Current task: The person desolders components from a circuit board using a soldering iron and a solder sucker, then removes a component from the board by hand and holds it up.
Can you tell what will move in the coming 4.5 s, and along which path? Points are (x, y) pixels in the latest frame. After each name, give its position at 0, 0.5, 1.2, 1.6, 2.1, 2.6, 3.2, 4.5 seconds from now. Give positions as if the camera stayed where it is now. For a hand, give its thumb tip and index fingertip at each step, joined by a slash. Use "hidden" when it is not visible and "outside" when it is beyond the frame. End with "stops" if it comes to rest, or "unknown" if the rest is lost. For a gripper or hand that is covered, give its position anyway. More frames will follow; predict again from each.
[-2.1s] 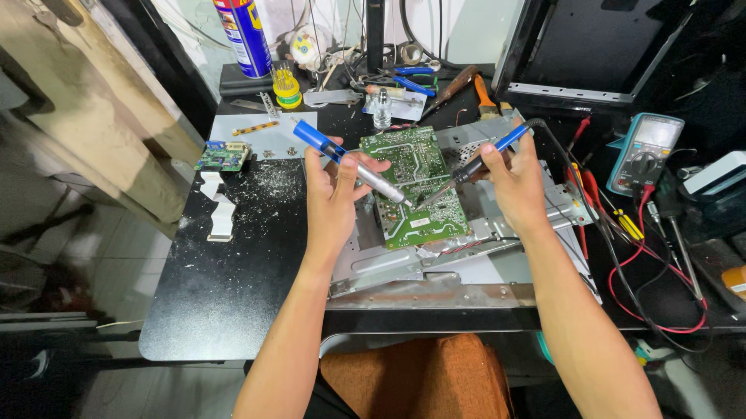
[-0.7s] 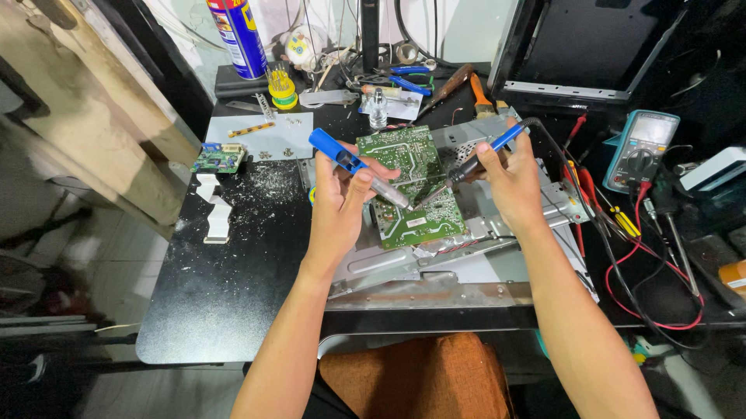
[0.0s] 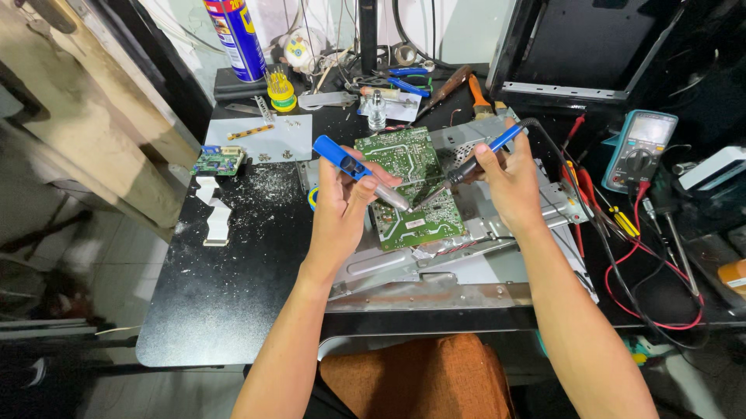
blue and silver solder sucker: (361, 173) (371, 178) (214, 177) (216, 178) (243, 163) (267, 161) (347, 173) (381, 195)
blue-handled soldering iron: (473, 162) (487, 155) (493, 154) (487, 157) (476, 163) stops
left hand: (371, 176)/(360, 159) (381, 187)/(372, 169) (146, 181)/(214, 173) (209, 171)/(222, 171) (233, 157)/(234, 147) (249, 156)/(255, 143) (342, 170)/(342, 157) (392, 198)/(390, 186)
right hand: (481, 146)/(503, 119) (501, 138)/(532, 118) (507, 139)/(532, 120) (499, 140)/(521, 117) (484, 148)/(508, 119) stops

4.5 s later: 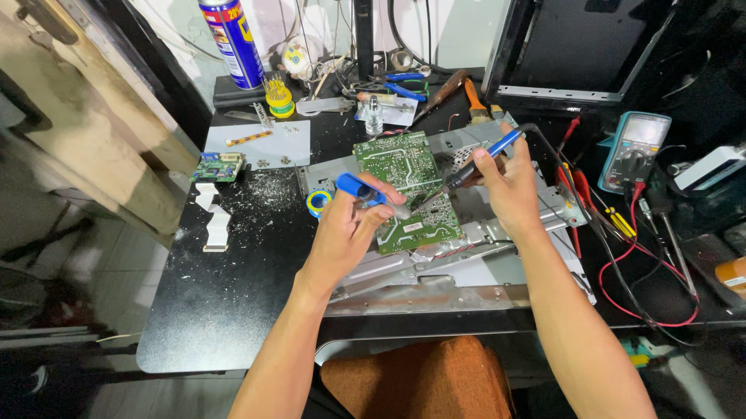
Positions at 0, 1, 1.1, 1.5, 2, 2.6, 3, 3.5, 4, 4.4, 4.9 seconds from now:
blue and silver solder sucker: (375, 199) (219, 183) (224, 184) (217, 185) (272, 168) (332, 173) (343, 178) stops
left hand: (386, 202)/(384, 191) (152, 197)/(220, 188) (164, 189)/(226, 187) (200, 183)/(221, 181) (259, 164)/(259, 149) (327, 173)/(324, 155) (343, 178)/(339, 160) (345, 181)/(343, 162) stops
right hand: (479, 150)/(500, 124) (487, 147)/(511, 121) (485, 149)/(509, 123) (483, 150)/(504, 124) (479, 151)/(502, 123) (478, 153)/(499, 128) (478, 153)/(495, 130) (476, 152)/(497, 145) stops

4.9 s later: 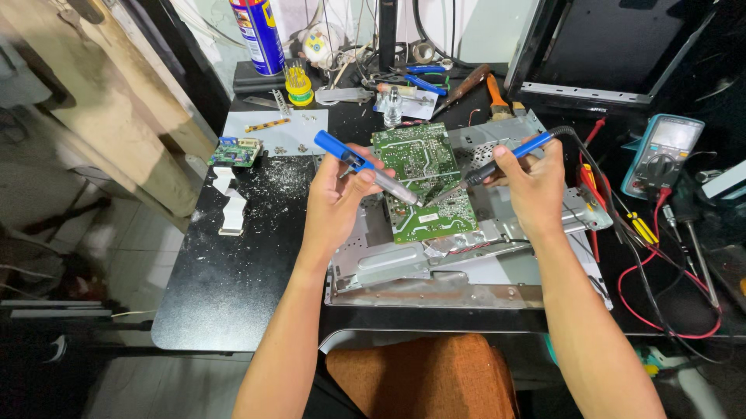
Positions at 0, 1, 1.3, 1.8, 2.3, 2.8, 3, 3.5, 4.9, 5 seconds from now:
blue and silver solder sucker: (368, 169) (390, 184) (373, 174) (274, 173) (295, 182) (311, 209) stops
blue-handled soldering iron: (492, 168) (496, 168) (528, 153) (529, 143) (499, 147) (485, 151) (498, 135) (491, 114) (497, 119) (497, 118)
large green circuit board: (422, 183) (422, 183) (422, 183) (422, 183) (422, 183) (425, 180) (424, 162) (409, 100) (399, 99) (398, 100)
left hand: (369, 171)/(367, 152) (408, 191)/(400, 175) (393, 183)/(383, 160) (277, 158)/(276, 171) (311, 183)/(281, 183) (403, 191)/(392, 180) (402, 184)/(391, 157) (393, 143)/(371, 114) (383, 146)/(359, 119) (381, 144)/(356, 119)
right hand: (500, 147)/(522, 141) (500, 151)/(524, 146) (549, 136)/(562, 140) (554, 136)/(545, 135) (475, 171)/(488, 166) (467, 172)/(473, 162) (472, 157)/(484, 148) (432, 148)/(481, 122) (460, 136)/(487, 133) (462, 137)/(486, 133)

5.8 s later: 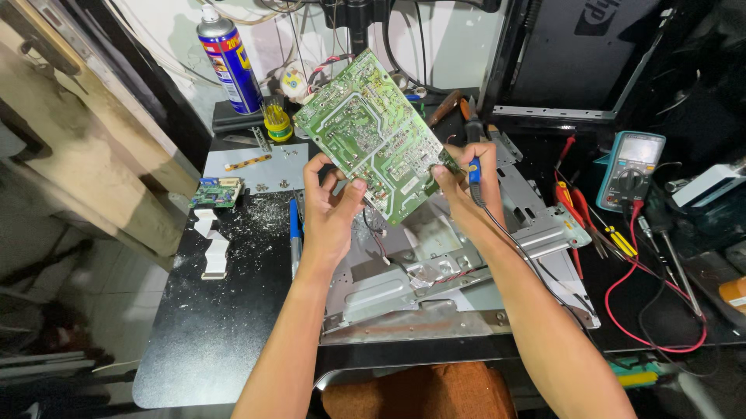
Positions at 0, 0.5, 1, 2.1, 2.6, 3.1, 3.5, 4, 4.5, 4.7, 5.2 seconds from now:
blue-handled soldering iron: (473, 151) (462, 155) (449, 161) (443, 159) (488, 143) (485, 140) (502, 144) (526, 203) (537, 214) (555, 212) outside
large green circuit board: (375, 136) (371, 137) (388, 124) (366, 138) (394, 120) (388, 123) (416, 130) (449, 194) (460, 195) (471, 191) (485, 192)
small yellow-taped transformer: hidden hidden hidden hidden (354, 176) (345, 171) (346, 168) (358, 180) (392, 190) (438, 204) (649, 229)
left hand: (362, 182)/(335, 155) (366, 185)/(339, 160) (361, 189)/(342, 147) (384, 207)/(387, 183) (339, 174)/(345, 160) (328, 170)/(333, 157) (334, 173)/(342, 151) (346, 185)/(356, 156) (374, 191)/(383, 166) (417, 204)/(426, 185) (636, 232)/(650, 198)
right hand: (435, 169)/(464, 159) (402, 207)/(448, 171) (408, 208)/(439, 172) (393, 233)/(431, 182) (399, 209)/(453, 172) (401, 212)/(427, 172) (418, 207)/(465, 177) (443, 247)/(490, 222) (447, 261)/(496, 231) (457, 252)/(506, 229) outside

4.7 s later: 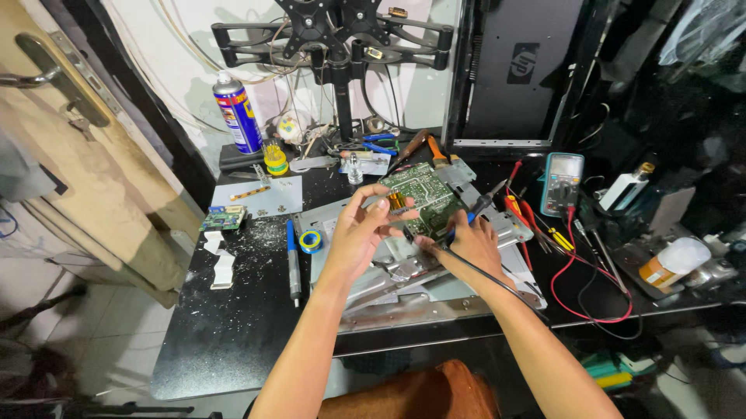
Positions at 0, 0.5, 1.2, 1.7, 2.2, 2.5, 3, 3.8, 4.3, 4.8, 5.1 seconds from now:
blue-handled soldering iron: (479, 207) (632, 199) outside outside outside outside hidden hidden hidden hidden hidden
large green circuit board: (424, 200) (394, 181) stops
small yellow-taped transformer: (396, 200) (530, 207) (707, 227) outside outside outside (531, 184) (394, 186) (367, 197) (355, 196) (357, 192)
left hand: (382, 200)/(388, 189) (519, 208)/(530, 189) (703, 236)/(712, 209) outside outside outside (531, 198)/(531, 168) (391, 199)/(391, 175) (368, 203)/(368, 185) (349, 195)/(349, 188) (351, 196)/(351, 181)
right hand: (417, 245)/(453, 228) (603, 216)/(627, 183) outside outside outside outside (539, 182)/(536, 175) (401, 193)/(399, 180) (377, 195)/(373, 191) (367, 199)/(360, 188) (368, 199)/(362, 186)

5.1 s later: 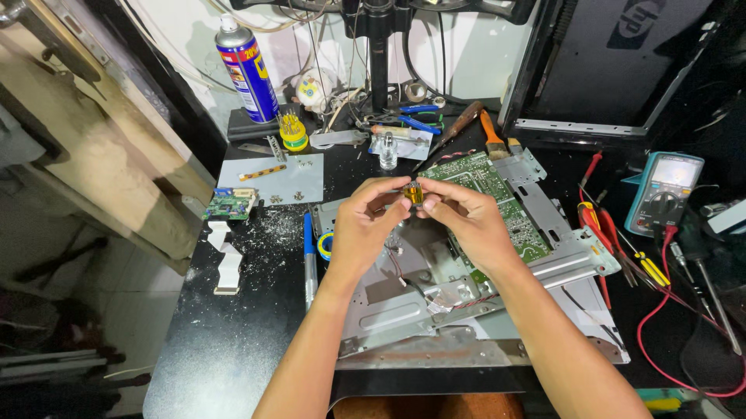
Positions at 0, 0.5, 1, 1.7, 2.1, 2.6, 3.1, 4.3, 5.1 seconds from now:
small yellow-taped transformer: (414, 194) (417, 198) (422, 199) (417, 196) (416, 191) (391, 143) (451, 85) (466, 76) (408, 66)
left hand: (407, 204)/(408, 179) (411, 204)/(412, 185) (407, 201)/(409, 188) (400, 196)/(409, 186) (406, 200)/(411, 181) (375, 160)/(374, 132) (422, 102)/(427, 64) (443, 102)/(447, 64) (463, 187)/(461, 182)
right hand: (429, 205)/(421, 182) (426, 213)/(422, 194) (426, 212)/(427, 189) (424, 209)/(425, 182) (425, 206)/(421, 189) (409, 153)/(402, 125) (472, 109)/(478, 81) (495, 88)/(484, 59) (441, 70)/(424, 51)

